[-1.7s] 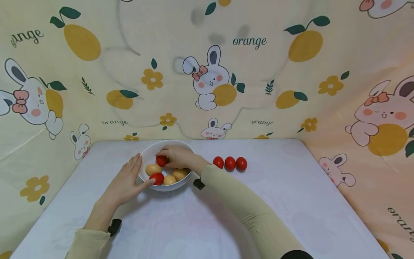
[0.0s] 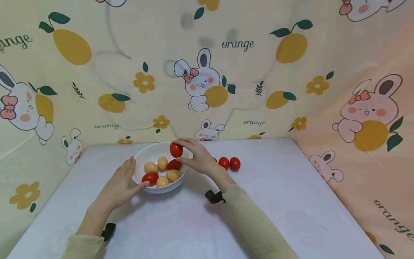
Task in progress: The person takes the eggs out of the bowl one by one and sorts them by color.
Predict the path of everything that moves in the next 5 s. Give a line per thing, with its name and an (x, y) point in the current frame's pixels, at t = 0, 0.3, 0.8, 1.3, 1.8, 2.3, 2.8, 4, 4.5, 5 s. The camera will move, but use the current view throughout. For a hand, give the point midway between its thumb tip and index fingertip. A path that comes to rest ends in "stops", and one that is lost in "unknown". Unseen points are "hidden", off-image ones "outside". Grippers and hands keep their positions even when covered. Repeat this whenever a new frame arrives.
red egg: (176, 150) (187, 148) (208, 147) (226, 150) (241, 152) (247, 160) (246, 164) stops
right hand: (180, 151) (191, 149) (211, 148) (229, 151) (245, 154) (251, 160) (249, 163) (248, 160) (231, 153) (203, 156)

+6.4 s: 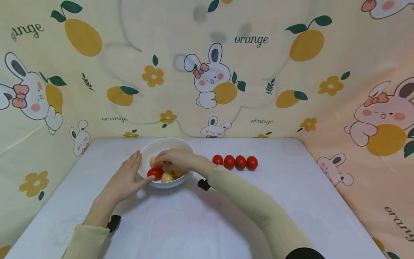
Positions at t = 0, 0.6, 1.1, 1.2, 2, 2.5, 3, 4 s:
red egg: (155, 173) (154, 173) (153, 171) (154, 171) (155, 168) (155, 160) (163, 153) (198, 148)
right hand: (163, 168) (157, 173) (155, 173) (155, 172) (157, 169) (158, 162) (165, 155) (201, 149)

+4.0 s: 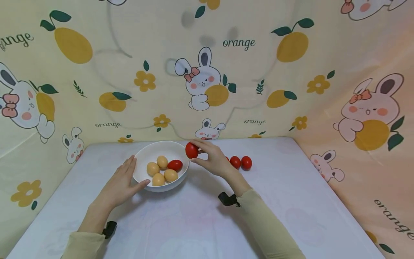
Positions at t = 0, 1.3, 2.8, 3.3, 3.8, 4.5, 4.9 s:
red egg: (191, 150) (243, 152) (257, 162) stops
right hand: (194, 151) (245, 152) (259, 161) (259, 161) (259, 160) (242, 152) (223, 151)

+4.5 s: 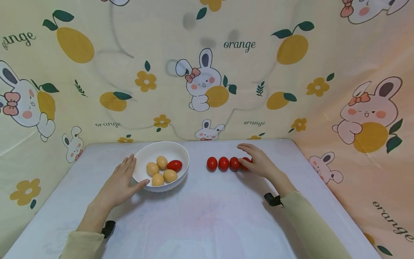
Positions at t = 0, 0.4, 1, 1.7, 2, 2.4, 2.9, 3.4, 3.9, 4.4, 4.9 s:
red egg: (175, 166) (175, 166) (175, 166) (175, 166) (173, 165) (173, 165) (172, 165) (170, 164) (168, 160) (168, 155) (180, 149)
right hand: (242, 153) (223, 151) (194, 154) (176, 161) (174, 164) (174, 167) (173, 168) (173, 167) (170, 163) (170, 157) (182, 150)

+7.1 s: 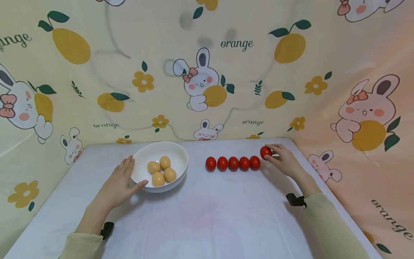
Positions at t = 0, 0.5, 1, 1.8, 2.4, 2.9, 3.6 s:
red egg: (266, 153) (268, 158) (266, 162) stops
right hand: (269, 151) (270, 156) (269, 159) (268, 160) (267, 158) (255, 153) (219, 151)

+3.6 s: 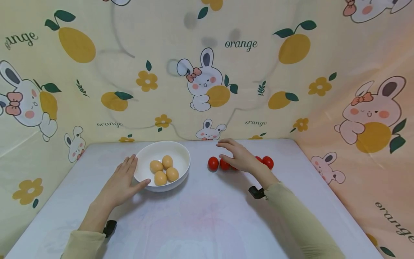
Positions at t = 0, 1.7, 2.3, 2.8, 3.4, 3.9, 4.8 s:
tan egg: (167, 162) (167, 162) (167, 162) (166, 162) (165, 159) (163, 155) (171, 154)
right hand: (222, 151) (169, 159) (168, 161) (168, 163) (166, 160) (166, 156) (174, 155)

